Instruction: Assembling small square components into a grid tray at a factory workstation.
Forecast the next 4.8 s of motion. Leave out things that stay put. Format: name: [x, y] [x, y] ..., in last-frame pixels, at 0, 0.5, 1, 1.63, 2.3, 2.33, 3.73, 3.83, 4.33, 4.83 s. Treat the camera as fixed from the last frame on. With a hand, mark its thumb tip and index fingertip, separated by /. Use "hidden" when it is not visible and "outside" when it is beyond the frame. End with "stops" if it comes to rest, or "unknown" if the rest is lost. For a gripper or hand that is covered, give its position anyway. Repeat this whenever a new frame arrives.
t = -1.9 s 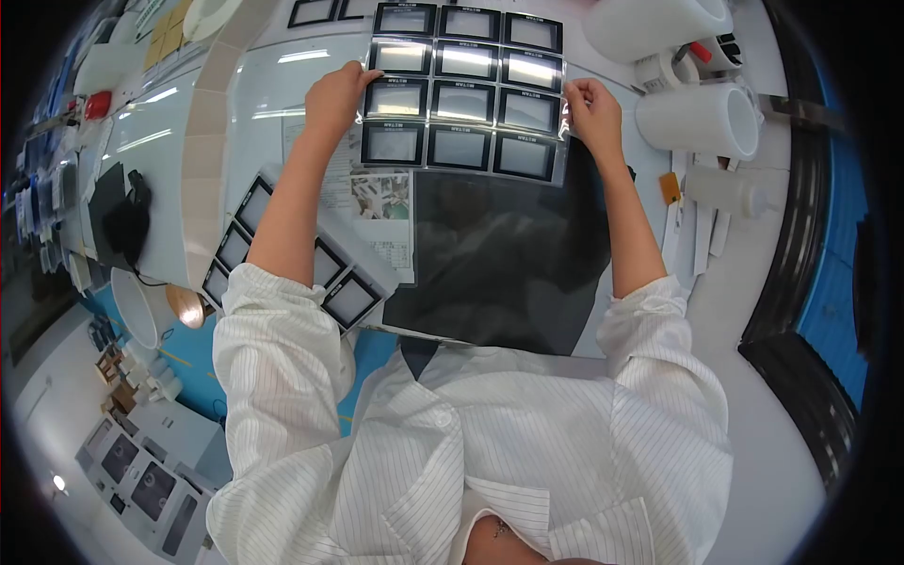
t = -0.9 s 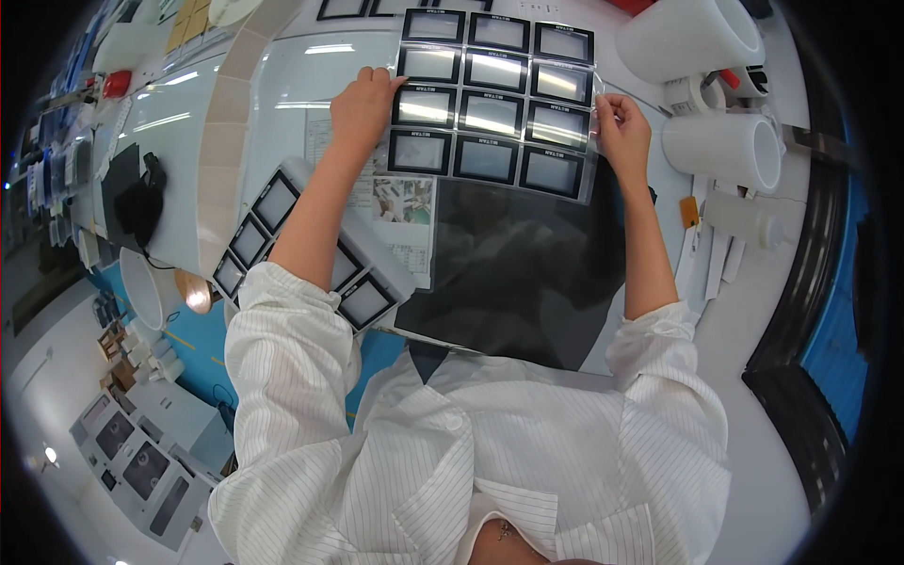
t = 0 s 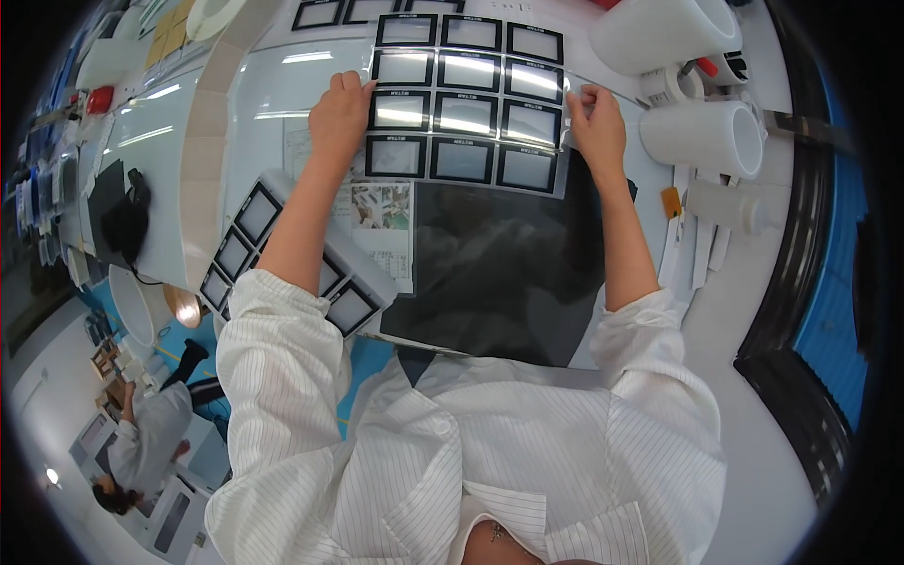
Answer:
clear sheet of black rectangular frames: [468, 95] [466, 96] [475, 90] [560, 323] [501, 373] [501, 375] [445, 424] stops
thin craft knife: hidden hidden hidden [649, 320] [640, 321] [641, 320] [410, 364] [412, 363] [455, 374] [467, 375]
left hand: [375, 84]/[353, 91] [370, 93]/[352, 87] [374, 88]/[347, 72] [454, 254]/[451, 246] [437, 353]/[441, 342] [436, 354]/[441, 342] [422, 347]/[435, 342] stops
right hand: [572, 92]/[579, 99] [563, 81]/[572, 94] [555, 95]/[560, 92] [610, 284]/[609, 281] [634, 313]/[643, 314] [636, 311]/[644, 311] [424, 341]/[420, 335] [430, 342]/[426, 336] [477, 353]/[474, 348] [490, 354]/[485, 349]

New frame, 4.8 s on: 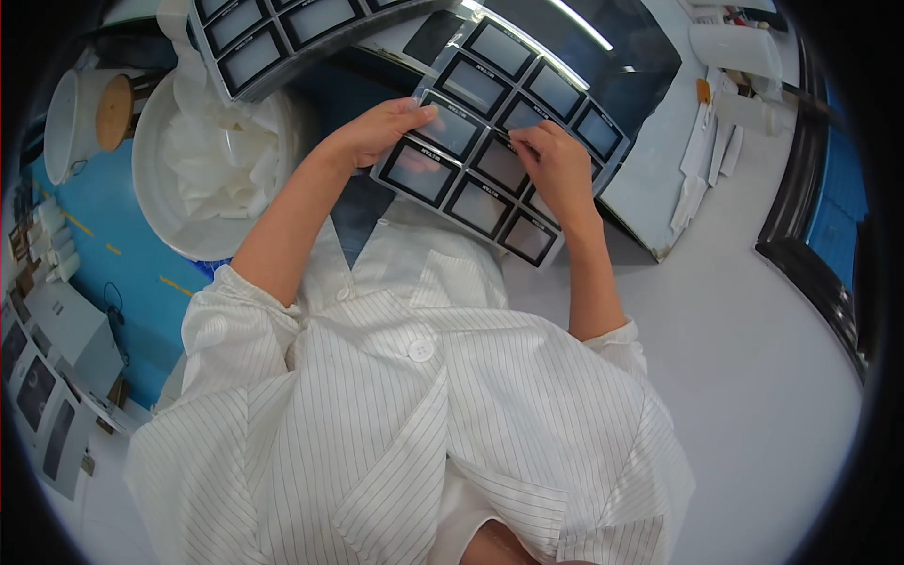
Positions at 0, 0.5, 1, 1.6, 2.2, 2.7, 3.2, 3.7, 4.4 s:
clear sheet of black rectangular frames: [506, 134] [512, 141] [455, 172] [546, 144] [541, 110] outside hidden hidden hidden
half sheet of six black frames: hidden hidden [547, 100] [547, 100] [531, 111] outside outside hidden hidden
thin craft knife: [507, 136] [548, 169] [613, 221] [627, 225] [609, 181] [707, 66] [677, 35] [651, 12] hidden
left hand: [437, 109]/[439, 127] [434, 109]/[437, 129] [440, 114]/[442, 136] [496, 54]/[487, 73] [468, 76]/[438, 57] outside unknown
right hand: [522, 145]/[518, 136] [561, 179]/[560, 172] [618, 231]/[618, 232] [591, 210]/[593, 216] [584, 166]/[583, 178] [675, 53]/[677, 69] outside [644, 32]/[651, 26] outside

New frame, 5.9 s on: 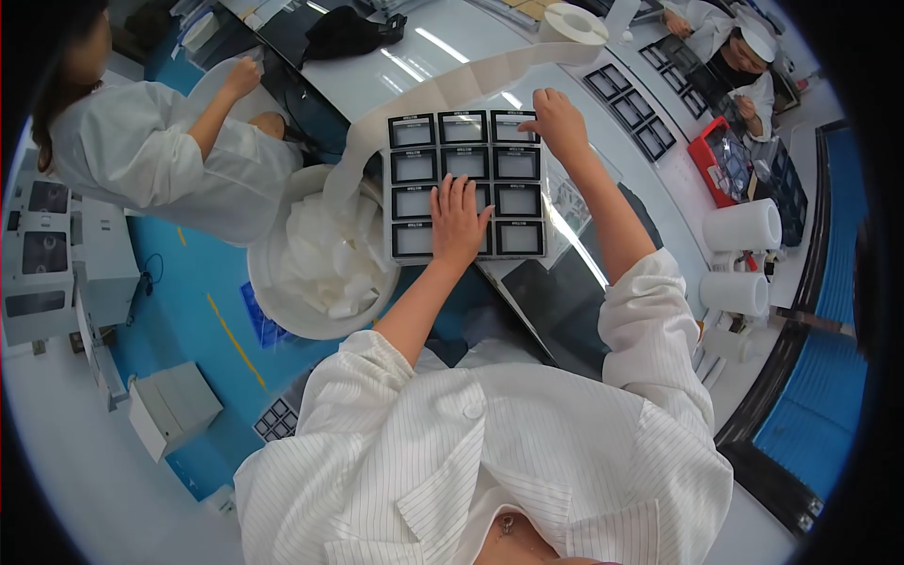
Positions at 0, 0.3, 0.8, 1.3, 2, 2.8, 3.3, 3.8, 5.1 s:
clear sheet of black rectangular frames: [465, 182] [480, 190] [616, 332] [621, 342] [602, 344] [607, 325] stops
clear plastic trim strip: hidden hidden hidden hidden [577, 350] [573, 343] [604, 344] [644, 324] [226, 362]
left hand: [490, 209]/[471, 184] [415, 207]/[368, 197] [557, 346]/[557, 352] [570, 369]/[564, 372] [559, 329]/[552, 322] [560, 339]/[581, 314] [574, 343]/[592, 311] [598, 359]/[618, 313] [441, 367]/[437, 359]
right hand: [525, 125]/[541, 107] [583, 127]/[591, 118] [686, 288]/[703, 278] [563, 378]/[589, 363] [584, 394]/[589, 389] [565, 351]/[566, 348] [608, 351]/[606, 348] [651, 350]/[641, 346] [263, 353]/[252, 351]

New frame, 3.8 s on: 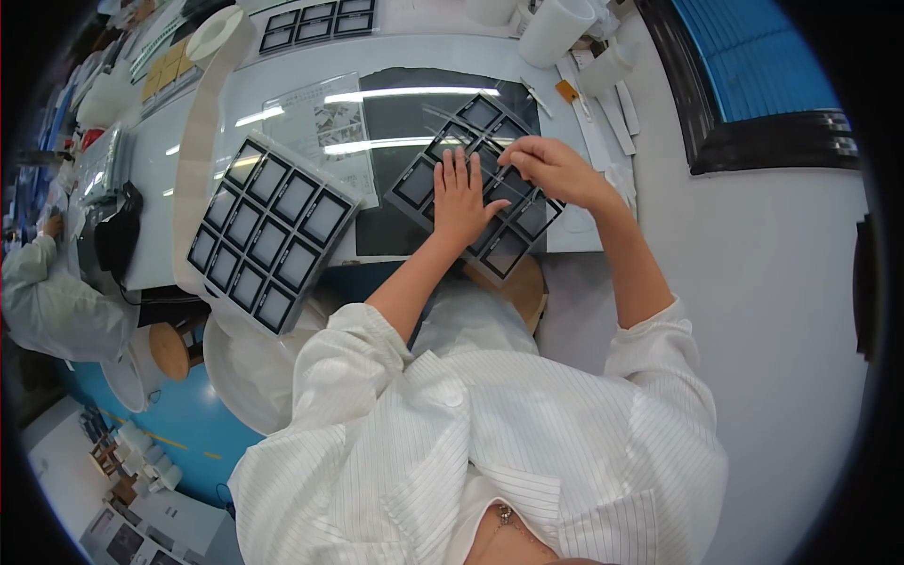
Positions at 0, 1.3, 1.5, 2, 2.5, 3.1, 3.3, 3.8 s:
clear plastic trim strip: [483, 143] [288, 504] [299, 515] [291, 470] hidden hidden hidden hidden
left hand: [506, 205]/[475, 156] [408, 347]/[400, 345] [397, 374]/[395, 375] [406, 372]/[400, 363] [402, 238]/[405, 225] [451, 131]/[432, 114] [463, 140]/[448, 112] [454, 141]/[456, 135]
right hand: [514, 153]/[506, 160] [299, 473]/[293, 480] [306, 497]/[300, 504] [367, 444]/[361, 443] [439, 163]/[432, 158] [500, 101]/[512, 100] [500, 96]/[505, 102] [452, 134]/[467, 107]

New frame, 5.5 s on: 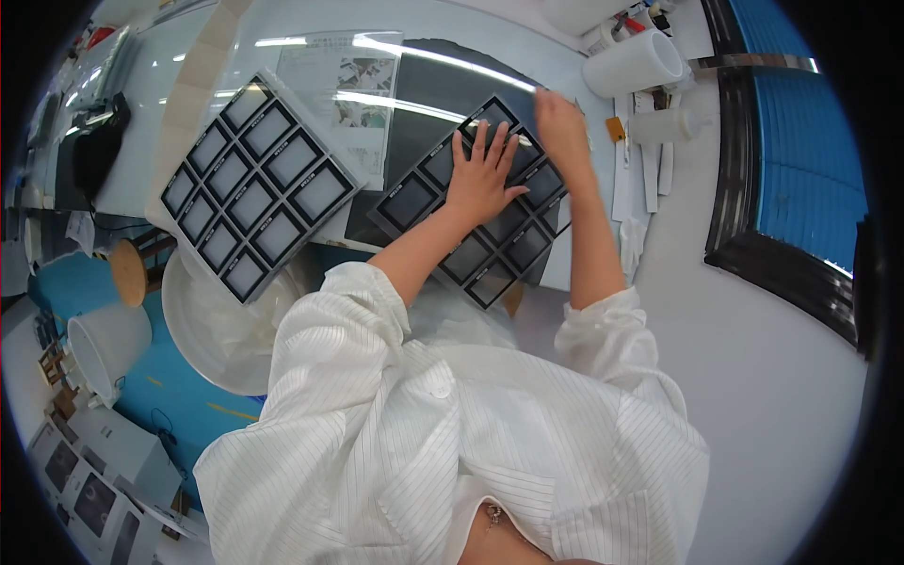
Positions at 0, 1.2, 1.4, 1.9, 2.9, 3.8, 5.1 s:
clear sheet of black rectangular frames: [476, 201] [476, 201] [476, 201] [476, 201] [495, 188] [464, 56] [487, 68]
clear sheet of black rectangular frames: [251, 186] [251, 186] [251, 186] [251, 186] [251, 186] [251, 186] [282, 193]
clear plastic trim strip: [537, 93] [304, 355] [251, 434] hidden hidden hidden hidden
left hand: [523, 191]/[515, 139] [274, 363]/[290, 348] [255, 446]/[262, 435] [275, 406]/[279, 408] [465, 249]/[460, 265] [427, 110]/[412, 99] [237, 255]/[245, 236]
right hand: [534, 95]/[535, 111] [200, 329]/[191, 308] [256, 376]/[231, 359] [336, 303]/[330, 294] [543, 105]/[546, 112] [518, 48]/[525, 37] [340, 30]/[334, 11]

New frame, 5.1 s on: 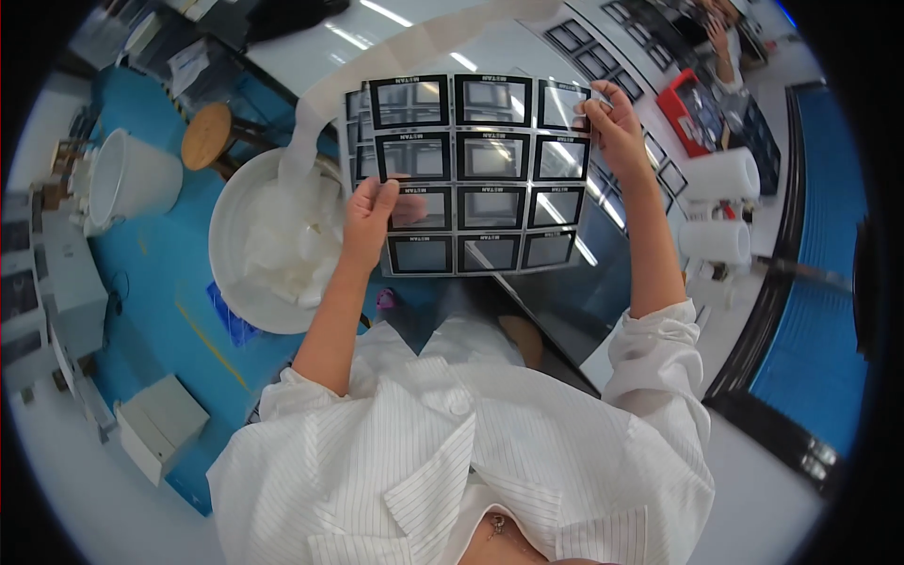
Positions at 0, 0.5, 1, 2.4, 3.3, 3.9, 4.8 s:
clear sheet of black rectangular frames: [487, 172] [564, 304] [572, 319] [560, 313] [588, 324] [582, 311] [575, 300]
clear plastic trim strip: hidden hidden hidden [567, 388] [593, 324] [591, 295] [604, 304]
left hand: [397, 188]/[405, 179] [513, 343]/[513, 346] [516, 348]/[525, 356] [489, 285]/[480, 280] [552, 311]/[558, 301] [543, 317]/[551, 303] [564, 323]/[581, 280]
right hand: [592, 103]/[590, 85] [606, 239]/[622, 215] [525, 348]/[554, 310] [587, 329]/[582, 313] [563, 312]/[584, 304] [590, 313]/[594, 313] [604, 296]/[605, 300]

